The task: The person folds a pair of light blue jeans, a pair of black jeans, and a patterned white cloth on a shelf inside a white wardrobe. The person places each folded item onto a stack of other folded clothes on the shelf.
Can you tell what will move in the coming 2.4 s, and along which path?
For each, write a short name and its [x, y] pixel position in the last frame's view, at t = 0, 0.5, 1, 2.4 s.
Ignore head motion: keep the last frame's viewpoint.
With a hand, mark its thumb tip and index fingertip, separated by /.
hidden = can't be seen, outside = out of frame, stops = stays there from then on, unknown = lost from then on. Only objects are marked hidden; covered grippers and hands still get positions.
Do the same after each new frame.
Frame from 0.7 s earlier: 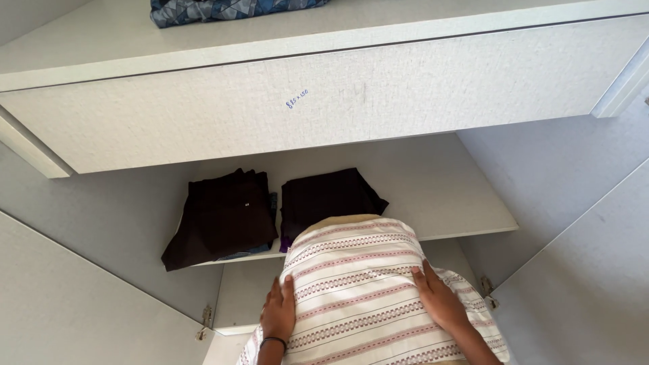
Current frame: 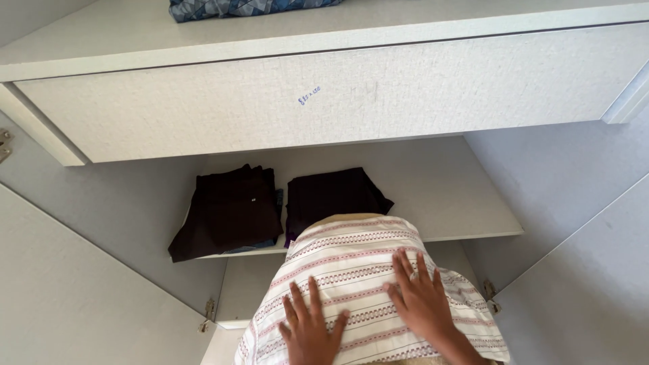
white cloth with pink patterned stripes: [357, 292] [357, 291] [353, 288] [297, 292]
right hand: [386, 288]/[395, 256] [388, 280]/[399, 249] [387, 277]/[397, 245] [426, 277]/[434, 268]

